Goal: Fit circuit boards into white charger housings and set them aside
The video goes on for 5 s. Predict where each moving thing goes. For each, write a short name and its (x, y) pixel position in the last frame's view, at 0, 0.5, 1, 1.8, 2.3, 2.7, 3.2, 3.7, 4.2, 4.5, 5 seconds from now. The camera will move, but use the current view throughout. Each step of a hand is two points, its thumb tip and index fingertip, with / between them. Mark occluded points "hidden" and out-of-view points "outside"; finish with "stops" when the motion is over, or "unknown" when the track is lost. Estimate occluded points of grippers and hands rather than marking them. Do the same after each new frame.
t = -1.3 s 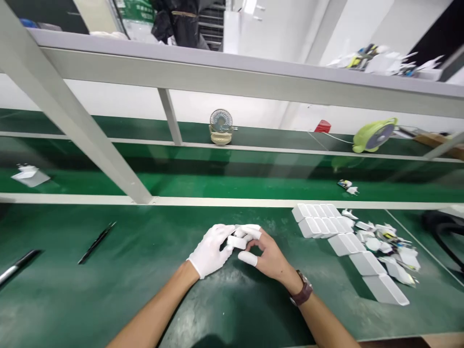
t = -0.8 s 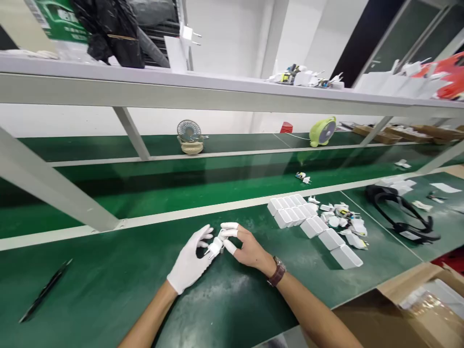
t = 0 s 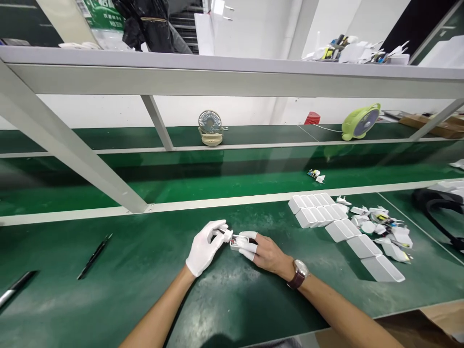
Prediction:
white charger housing: (239, 242) (236, 237) (245, 235) (235, 238) (264, 218) (217, 179) (255, 181) stops
circuit board with white plug cap: (230, 237) (230, 235) (239, 222) (234, 229) (258, 220) (202, 178) (59, 191) stops
white charger housing: hidden hidden hidden hidden hidden hidden hidden (301, 209) (301, 209) (288, 211) (233, 225)
circuit board with white plug cap: (316, 176) (316, 176) (316, 176) (316, 176) (316, 176) (316, 176) (283, 173) (284, 190) (287, 236) stops
left hand: (224, 234)/(225, 223) (235, 247)/(236, 231) (240, 255)/(228, 219) (241, 254)/(240, 229) (230, 229)/(224, 222) (199, 189)/(194, 188) (260, 187)/(261, 178) (277, 186)/(268, 183) (314, 222)/(314, 217) (300, 215)/(298, 218) (239, 229)/(235, 218)
right hand: (246, 251)/(238, 242) (243, 256)/(235, 248) (247, 243)/(241, 231) (249, 237)/(241, 239) (253, 245)/(246, 233) (248, 255)/(241, 249) (238, 262)/(239, 258) (232, 259)/(234, 253) (238, 264)/(246, 262) (237, 264)/(242, 260) (258, 246)/(258, 234)

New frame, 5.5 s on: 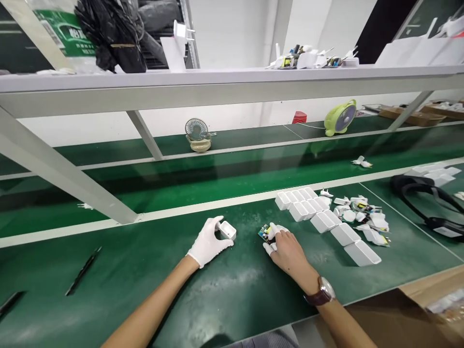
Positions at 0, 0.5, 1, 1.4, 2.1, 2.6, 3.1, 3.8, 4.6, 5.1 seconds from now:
white charger housing: (227, 230) (242, 241) (238, 243) (227, 241) (230, 246) (229, 246) (229, 247) (227, 241) (228, 239) (228, 248)
circuit board with white plug cap: (267, 233) (270, 235) (254, 215) (235, 236) (232, 241) (230, 241) (231, 240) (232, 240) (215, 230) (215, 238)
left hand: (229, 242)/(223, 218) (240, 263)/(239, 227) (240, 257)/(242, 237) (230, 248)/(225, 226) (233, 249)/(230, 230) (233, 250)/(230, 230) (233, 249)/(230, 231) (230, 249)/(224, 225) (206, 238)/(202, 219) (220, 242)/(218, 225)
right hand: (270, 242)/(272, 241) (277, 242)/(272, 228) (258, 223)/(258, 203) (244, 246)/(239, 228) (244, 252)/(233, 235) (243, 252)/(232, 236) (242, 252)/(231, 236) (241, 244)/(234, 234) (236, 248)/(225, 240) (234, 256)/(226, 242)

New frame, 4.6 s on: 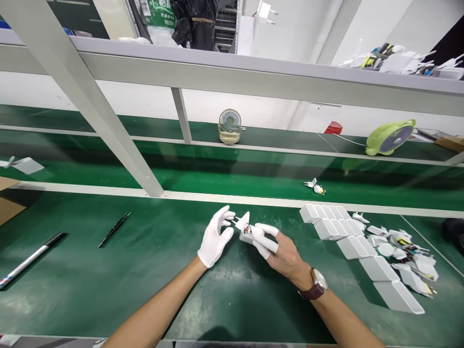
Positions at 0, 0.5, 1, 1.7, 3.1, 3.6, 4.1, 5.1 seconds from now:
white charger housing: (248, 234) (246, 241) (247, 241) (248, 239) (256, 248) (254, 252) (260, 254) (261, 249)
circuit board with white plug cap: (243, 222) (238, 230) (238, 231) (238, 229) (246, 252) (242, 255) (248, 259) hidden
left hand: (232, 228)/(229, 208) (243, 236)/(243, 218) (243, 236)/(243, 220) (236, 231)/(234, 212) (259, 260)/(257, 237) (258, 256)/(251, 250) (263, 264)/(254, 258) (262, 258)/(254, 267)
right hand: (259, 246)/(253, 235) (252, 253)/(249, 237) (252, 252)/(247, 238) (249, 248)/(241, 238) (257, 233)/(243, 244) (259, 232)/(245, 250) (266, 227)/(253, 245) (263, 231)/(266, 244)

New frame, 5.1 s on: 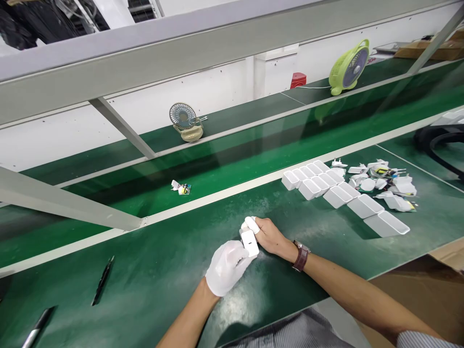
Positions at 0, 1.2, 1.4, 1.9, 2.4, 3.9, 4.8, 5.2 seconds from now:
white charger housing: (249, 243) (238, 233) (238, 232) (245, 227) (244, 245) (243, 239) (237, 237) (237, 237)
circuit board with white plug cap: hidden (227, 232) (227, 231) (243, 211) (232, 252) (228, 230) stops
circuit board with white plug cap: (181, 188) (183, 181) (237, 186) (263, 206) stops
black tweezers: (103, 280) (103, 280) (103, 280) (103, 280) (103, 280) (103, 280) (103, 280) (128, 271)
left hand: (252, 252)/(248, 262) (205, 176)/(200, 173) (238, 194)/(236, 182) (224, 207)/(223, 197) (245, 249)/(240, 237) (247, 251)/(232, 226) (170, 247)/(162, 236) (119, 285)/(119, 289)
right hand: (246, 223)/(254, 234) (237, 246)/(236, 234) (237, 246)/(236, 232) (246, 227)/(245, 222) (244, 224)/(241, 240) (245, 231)/(238, 236) (248, 240)/(246, 224) (243, 259)/(232, 249)

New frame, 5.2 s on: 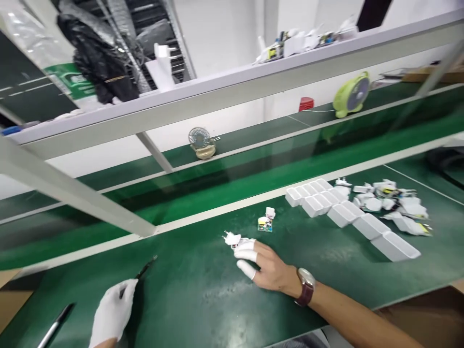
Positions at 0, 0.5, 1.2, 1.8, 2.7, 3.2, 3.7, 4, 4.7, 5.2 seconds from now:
white charger housing: (241, 246) (241, 246) (242, 226) (208, 248) (209, 247) (227, 260) (215, 249) stops
circuit board with white plug cap: (232, 239) (232, 239) (229, 221) hidden hidden (228, 242) (215, 239) stops
black tweezers: (143, 271) (259, 247) (283, 220) (241, 237) (235, 248) (234, 256) (237, 251) (237, 251) (239, 254) (237, 249)
left hand: (134, 283)/(133, 288) (225, 243)/(217, 229) (243, 229)/(236, 219) (199, 231)/(208, 238) (198, 233)/(210, 237) (233, 246)/(232, 244) (207, 237)/(212, 240) (207, 236)/(213, 240) (210, 235)/(215, 242) (211, 235)/(216, 242)
right hand: (244, 266)/(233, 255) (241, 259)/(245, 256) (272, 212)/(258, 212) (241, 240)/(234, 244) (238, 251)/(233, 243) (235, 264)/(228, 253) (235, 260)/(228, 247) (234, 260)/(228, 247) (234, 263)/(230, 254) (236, 257)/(234, 247)

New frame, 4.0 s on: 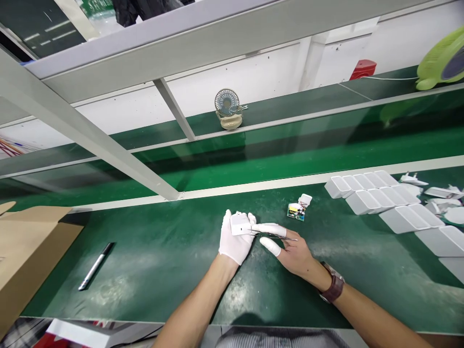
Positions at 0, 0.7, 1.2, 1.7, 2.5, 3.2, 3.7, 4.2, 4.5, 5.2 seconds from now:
white charger housing: (241, 225) (242, 228) (241, 228) (243, 232) (244, 233) (248, 236) (249, 236) (239, 226) (242, 226) (244, 226)
black tweezers: (276, 236) (278, 239) (277, 233) (273, 243) (269, 247) (269, 252) (268, 245) (278, 231) (276, 233) (274, 233)
left hand: (231, 210)/(237, 216) (234, 209)/(240, 217) (236, 210)/(242, 218) (239, 216)/(243, 218) (241, 218)/(244, 220) (249, 225)/(245, 224) (251, 227)/(248, 224) (229, 207)/(237, 215) (226, 209)/(239, 219) (229, 210)/(240, 220)
right hand: (263, 241)/(257, 227) (262, 244)/(257, 234) (266, 238)/(264, 228) (263, 252)/(258, 239) (262, 252)/(255, 245) (262, 256)/(253, 248) (262, 252)/(252, 246) (267, 235)/(264, 230) (263, 238)/(261, 232) (267, 236)/(262, 232)

